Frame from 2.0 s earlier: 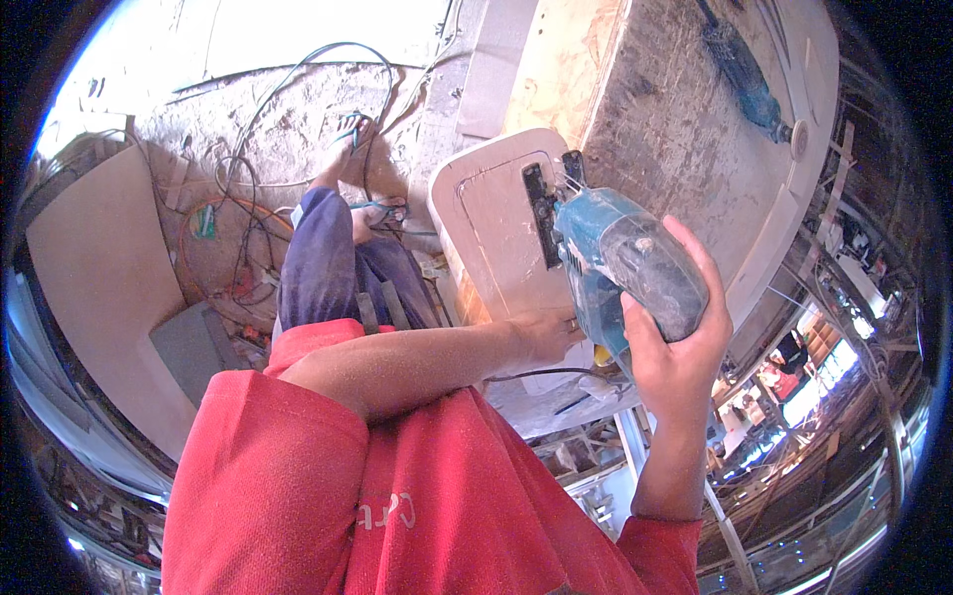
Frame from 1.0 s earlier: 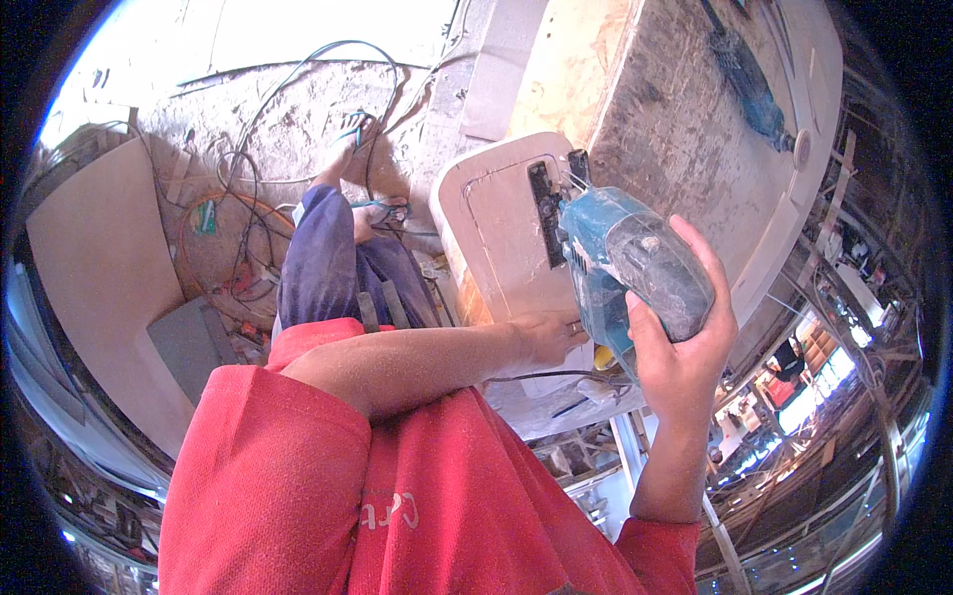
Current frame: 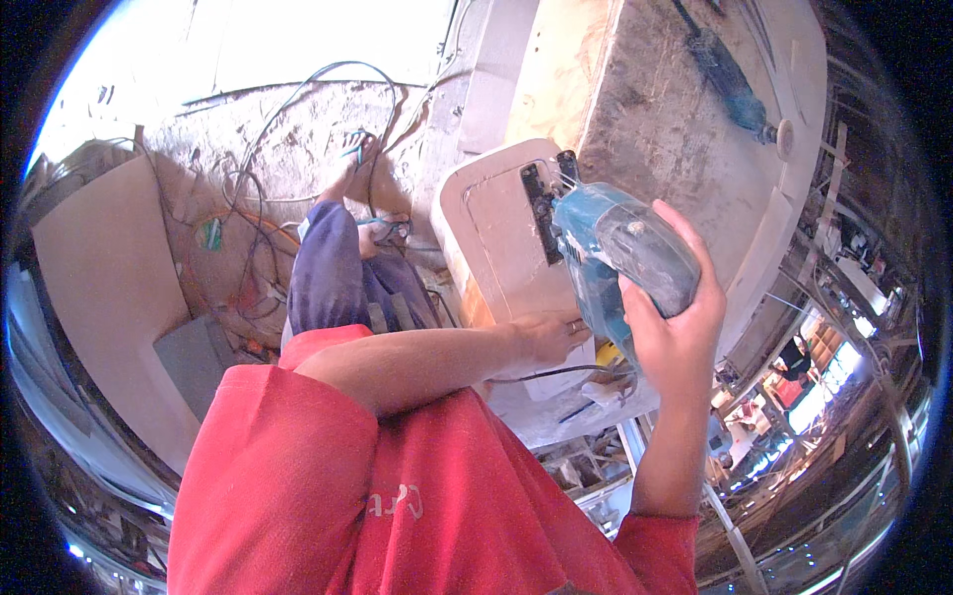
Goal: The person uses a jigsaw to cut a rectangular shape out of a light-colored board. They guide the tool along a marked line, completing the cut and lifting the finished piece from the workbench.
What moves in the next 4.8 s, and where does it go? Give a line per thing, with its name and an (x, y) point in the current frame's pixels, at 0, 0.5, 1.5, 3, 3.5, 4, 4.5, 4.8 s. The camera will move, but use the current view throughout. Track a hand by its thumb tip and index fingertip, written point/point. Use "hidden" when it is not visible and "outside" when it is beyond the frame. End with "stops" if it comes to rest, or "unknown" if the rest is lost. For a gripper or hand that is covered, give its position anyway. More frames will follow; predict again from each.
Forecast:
blue corded jigsaw: (608, 253) (610, 253) (602, 238) outside outside outside (336, 532) (340, 545)
light-colored rounded rectangular board: (530, 287) (526, 264) (531, 273) (322, 486) outside (335, 526) (319, 422) (325, 444)
left hand: (564, 344)/(582, 330) (564, 336)/(587, 319) (516, 266)/(521, 246) (325, 486)/(328, 469) outside/(376, 590) (357, 540)/(358, 525) (362, 443)/(364, 423) (355, 456)/(365, 427)
right hand: (639, 278)/(659, 209) (632, 264)/(657, 195) (624, 237)/(646, 171) outside outside outside (360, 552)/(363, 547) (362, 565)/(364, 561)

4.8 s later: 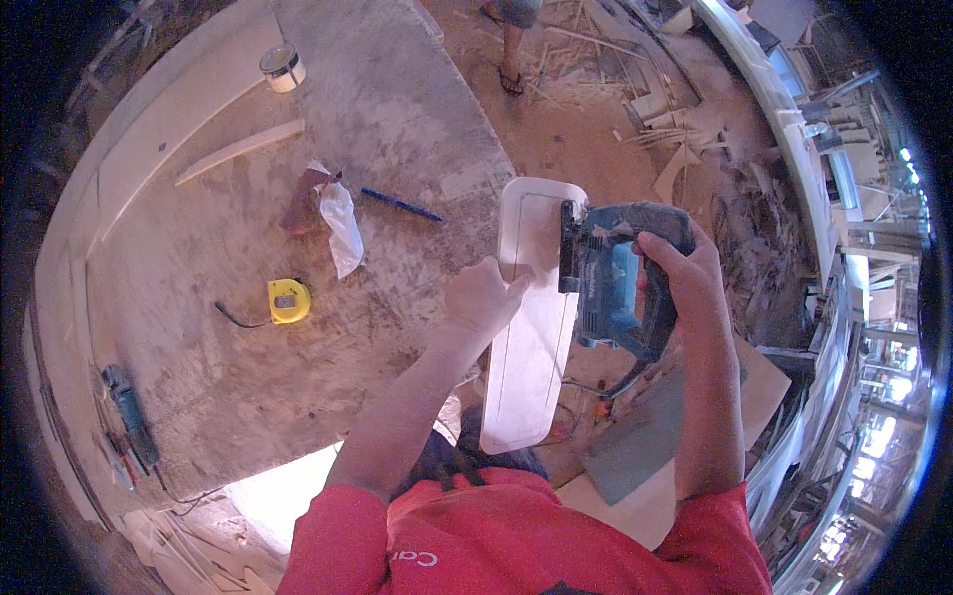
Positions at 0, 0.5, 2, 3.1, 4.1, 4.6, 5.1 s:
blue corded jigsaw: (621, 271) (602, 270) (604, 261) (603, 255) stops
light-colored rounded rectangular board: (532, 312) (535, 326) hidden (532, 289) stops
left hand: (526, 278)/(495, 279) (541, 285)/(525, 254) unknown
right hand: (638, 233)/(643, 224) (613, 239)/(620, 218) (619, 249)/(639, 221) (619, 244)/(641, 218) (617, 237)/(638, 215) stops

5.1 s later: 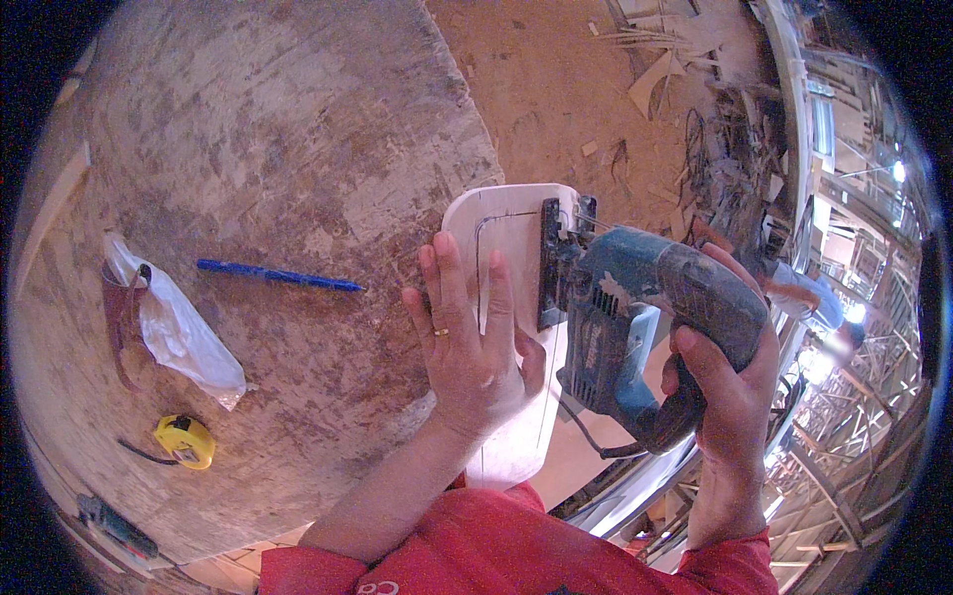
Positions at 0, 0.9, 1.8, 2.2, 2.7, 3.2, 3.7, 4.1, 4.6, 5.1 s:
blue corded jigsaw: (643, 318) (643, 312) (650, 304) (656, 297) (660, 283) (665, 278) (663, 273) (666, 270) (664, 262) (667, 257)
right hand: (682, 329)/(710, 253) (679, 329)/(701, 244) (686, 320)/(708, 233) (692, 311)/(708, 227) (699, 309)/(716, 216) (700, 305)/(714, 212) (695, 297)/(709, 195) (700, 288)/(705, 187) (700, 277)/(697, 174) (702, 275)/(698, 171)

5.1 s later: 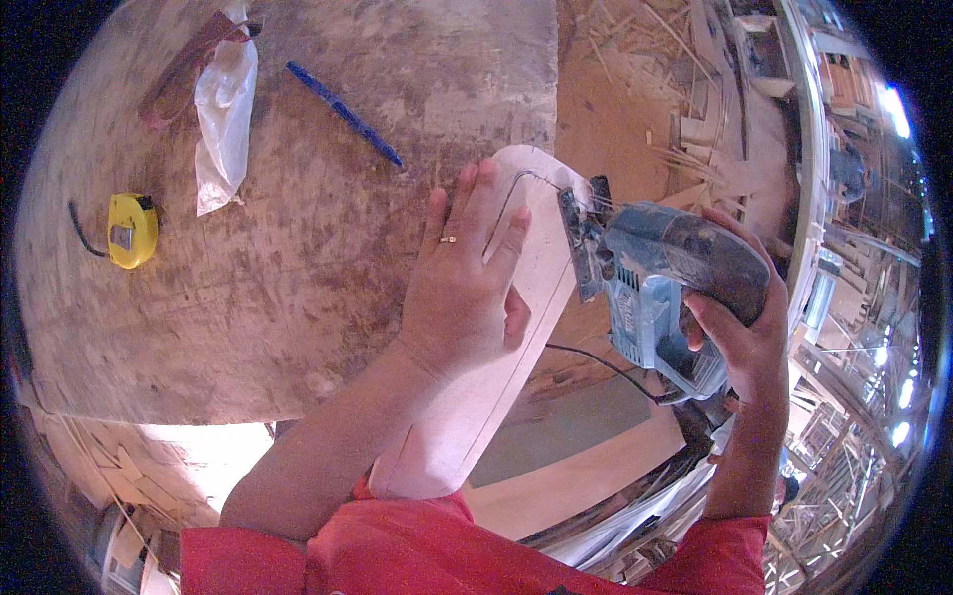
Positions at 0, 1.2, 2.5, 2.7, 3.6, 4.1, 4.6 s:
blue corded jigsaw: (663, 280) (667, 270) (673, 249) (673, 246) (678, 240) stops
right hand: (691, 299)/(706, 216) (694, 287)/(703, 202) (697, 280)/(695, 190) (698, 278)/(695, 187) (703, 272)/(695, 173) stops

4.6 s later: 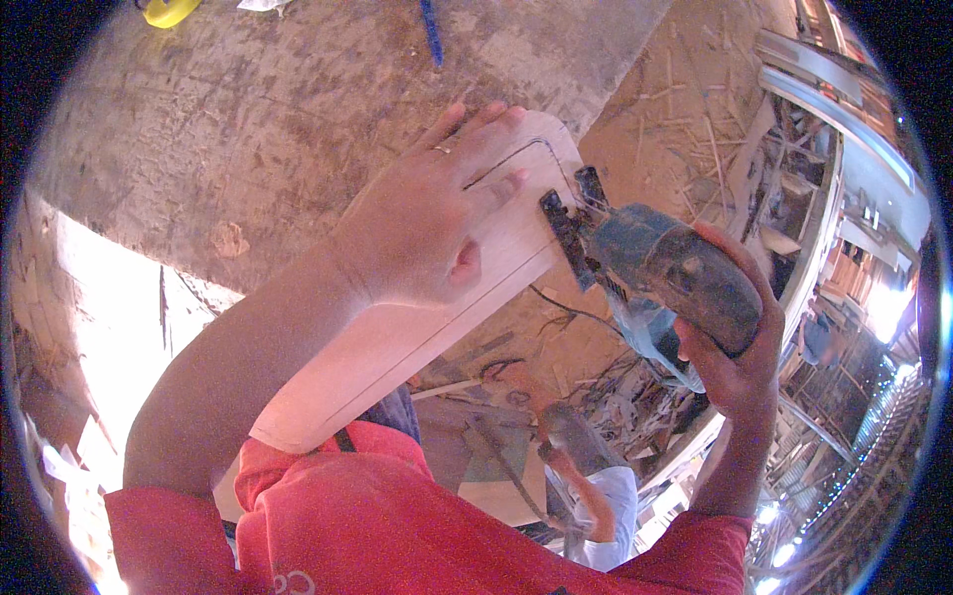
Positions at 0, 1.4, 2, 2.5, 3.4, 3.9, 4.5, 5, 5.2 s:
blue corded jigsaw: (660, 278) (663, 276) (666, 275) (666, 273) (667, 268) (660, 266) (658, 269) (758, 350) (754, 399)
left hand: (460, 243)/(515, 173) (466, 241)/(520, 175) (469, 241)/(523, 172) (468, 241)/(529, 171) (472, 240)/(528, 169) (468, 239)/(528, 170) (483, 213)/(519, 168) (469, 219)/(488, 172) (492, 226)/(512, 174)
right hand: (675, 321)/(702, 230) (680, 317)/(707, 225) (682, 315)/(709, 221) (684, 310)/(711, 215) (682, 303)/(707, 207) (677, 298)/(703, 206) (676, 288)/(694, 195) (783, 403)/(827, 292) (763, 435)/(816, 386)

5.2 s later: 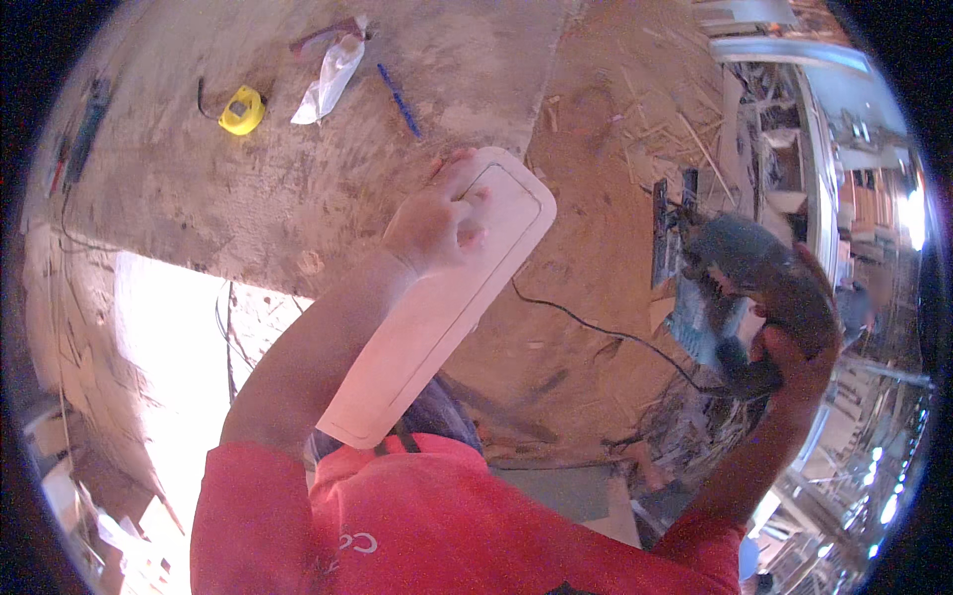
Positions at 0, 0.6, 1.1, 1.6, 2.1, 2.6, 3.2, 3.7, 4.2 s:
blue corded jigsaw: (733, 290) (601, 424) (552, 431) (541, 461) (512, 466) (563, 438) (512, 470) (475, 496) (566, 429)
light-colored rounded rectangular board: (439, 297) (419, 294) (402, 278) (152, 222) (277, 240) (369, 226) (415, 236) (423, 250) (447, 256)
left hand: (479, 238)/(483, 199) (368, 299)/(318, 249) (332, 341)/(334, 328) (245, 319)/(237, 296) (362, 251)/(365, 243) (366, 290)/(356, 183) (418, 296)/(414, 201) (440, 263)/(472, 186) (464, 262)/(452, 186)
right hand: (756, 314)/(790, 254) (613, 433)/(639, 402) (567, 431)/(593, 402) (558, 461)/(582, 438) (537, 462)/(565, 436) (581, 438)/(608, 414) (536, 475)/(571, 458) (498, 503)/(536, 491) (582, 433)/(616, 411)

